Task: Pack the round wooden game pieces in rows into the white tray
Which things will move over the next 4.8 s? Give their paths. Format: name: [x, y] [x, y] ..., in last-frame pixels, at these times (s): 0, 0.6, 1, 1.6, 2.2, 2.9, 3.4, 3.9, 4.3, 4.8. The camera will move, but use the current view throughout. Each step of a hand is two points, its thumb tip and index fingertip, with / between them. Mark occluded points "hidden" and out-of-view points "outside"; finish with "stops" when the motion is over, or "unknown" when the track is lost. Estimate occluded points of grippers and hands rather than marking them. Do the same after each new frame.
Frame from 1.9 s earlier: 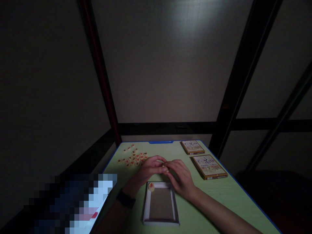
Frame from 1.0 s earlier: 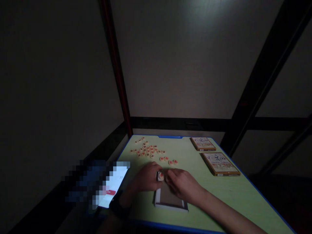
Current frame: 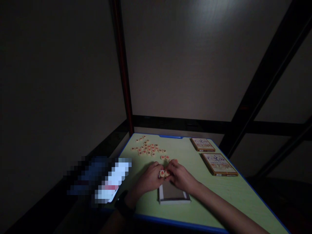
stack of round wooden game pieces: [173, 161] [173, 161] [173, 161] [172, 161] [171, 161] [170, 161] [163, 185] [162, 182] stops
left hand: [162, 176]/[163, 176] [161, 172]/[163, 169] [160, 155]/[164, 154] [162, 160]/[164, 158] [162, 159]/[164, 156] [159, 154]/[162, 154] [156, 175]/[163, 174] [156, 176]/[162, 175] [157, 178]/[161, 177] [159, 158]/[162, 156]
right hand: [165, 177]/[165, 174] [178, 156]/[173, 156] unknown

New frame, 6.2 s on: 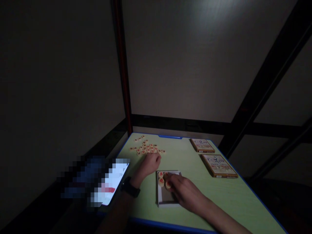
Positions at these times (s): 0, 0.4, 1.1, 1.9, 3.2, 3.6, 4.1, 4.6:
stack of round wooden game pieces: hidden hidden hidden hidden [148, 142] [160, 148] [168, 154] [171, 158]
left hand: [158, 159]/[161, 163] [158, 170]/[161, 173] [158, 171]/[162, 174] [157, 169]/[162, 172] [156, 169]/[162, 170] [156, 146]/[159, 147] [170, 149]/[168, 154] [172, 154]/[168, 156]
right hand: [172, 188]/[166, 186] [172, 186]/[165, 184] [172, 187]/[167, 185] [157, 150]/[156, 149] [151, 146]/[149, 142] [159, 149]/[157, 145] [174, 155]/[170, 153] [171, 160]/[169, 154]

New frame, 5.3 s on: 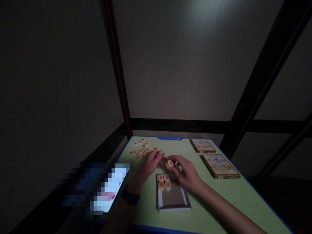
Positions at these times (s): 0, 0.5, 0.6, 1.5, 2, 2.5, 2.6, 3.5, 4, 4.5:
stack of round wooden game pieces: [170, 164] [163, 195] stops
left hand: [164, 153]/[162, 159] [153, 188]/[161, 178] [153, 187]/[161, 178] [154, 189]/[160, 177] [153, 189]/[160, 176] [151, 161]/[154, 157] [152, 161]/[153, 157] [144, 161]/[147, 160] [144, 161]/[146, 162] [142, 158]/[147, 156]
right hand: [170, 169]/[166, 164] [169, 202]/[156, 195] [170, 201]/[157, 194] [165, 200]/[158, 190] [167, 201]/[160, 192] [175, 166]/[172, 166] [172, 166]/[169, 166] [153, 155]/[151, 156] [148, 153]/[147, 155] [148, 155]/[146, 153]

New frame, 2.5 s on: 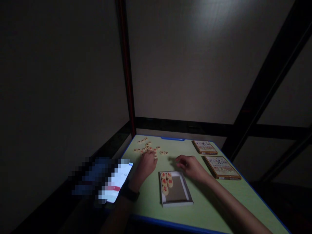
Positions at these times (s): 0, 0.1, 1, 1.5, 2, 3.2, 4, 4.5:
stack of round wooden game pieces: hidden hidden hidden hidden [150, 149] [170, 158] [176, 189] [175, 191]
left hand: [154, 159]/[157, 155] [155, 159]/[156, 155] [147, 158]/[150, 158] [147, 159]/[149, 160] [146, 155]/[150, 154] [169, 147]/[167, 156] [165, 148]/[166, 160] [166, 152]/[166, 166]
right hand: [178, 165]/[175, 164] [175, 164]/[172, 164] [156, 154]/[154, 154] [152, 151]/[151, 153] [151, 153]/[149, 151] [170, 159]/[168, 156] [176, 190]/[173, 186] [180, 196]/[174, 190]

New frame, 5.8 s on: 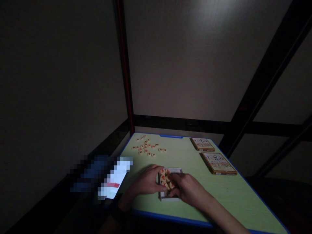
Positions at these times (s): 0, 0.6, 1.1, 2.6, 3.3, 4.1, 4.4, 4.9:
round wooden game piece: hidden hidden hidden hidden [150, 141] [176, 178] [171, 189] [165, 193]
left hand: [165, 190]/[167, 174] [163, 191]/[166, 175] [164, 190]/[166, 173] [140, 148]/[142, 149] [141, 148]/[142, 148] [142, 148]/[142, 147] [151, 155]/[150, 156] [158, 185]/[160, 193]
right hand: [168, 196]/[169, 183] [175, 191]/[167, 183] [176, 191]/[168, 184] [152, 146]/[150, 146] [154, 145]/[150, 143] [174, 183]/[173, 181] [168, 195]/[167, 188] [165, 198]/[165, 194]

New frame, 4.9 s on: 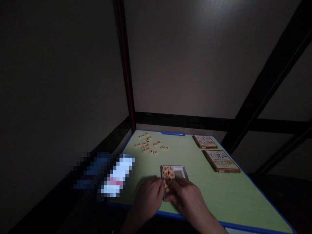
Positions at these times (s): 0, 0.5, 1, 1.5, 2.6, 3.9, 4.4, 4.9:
round wooden game piece: hidden hidden hidden hidden [154, 145] [169, 191] stops
left hand: [161, 183]/[163, 190] [162, 186]/[163, 193] [158, 176]/[159, 183] [144, 146]/[147, 146] [153, 146]/[155, 146] [164, 184]/[165, 190] [163, 184]/[165, 190] [150, 153]/[152, 155]
right hand: [168, 196]/[168, 191] [171, 198]/[168, 195] [174, 196]/[172, 193] [156, 145]/[154, 146] [164, 143]/[161, 144] [181, 194]/[173, 191] [180, 194]/[172, 193] [182, 158]/[178, 158]

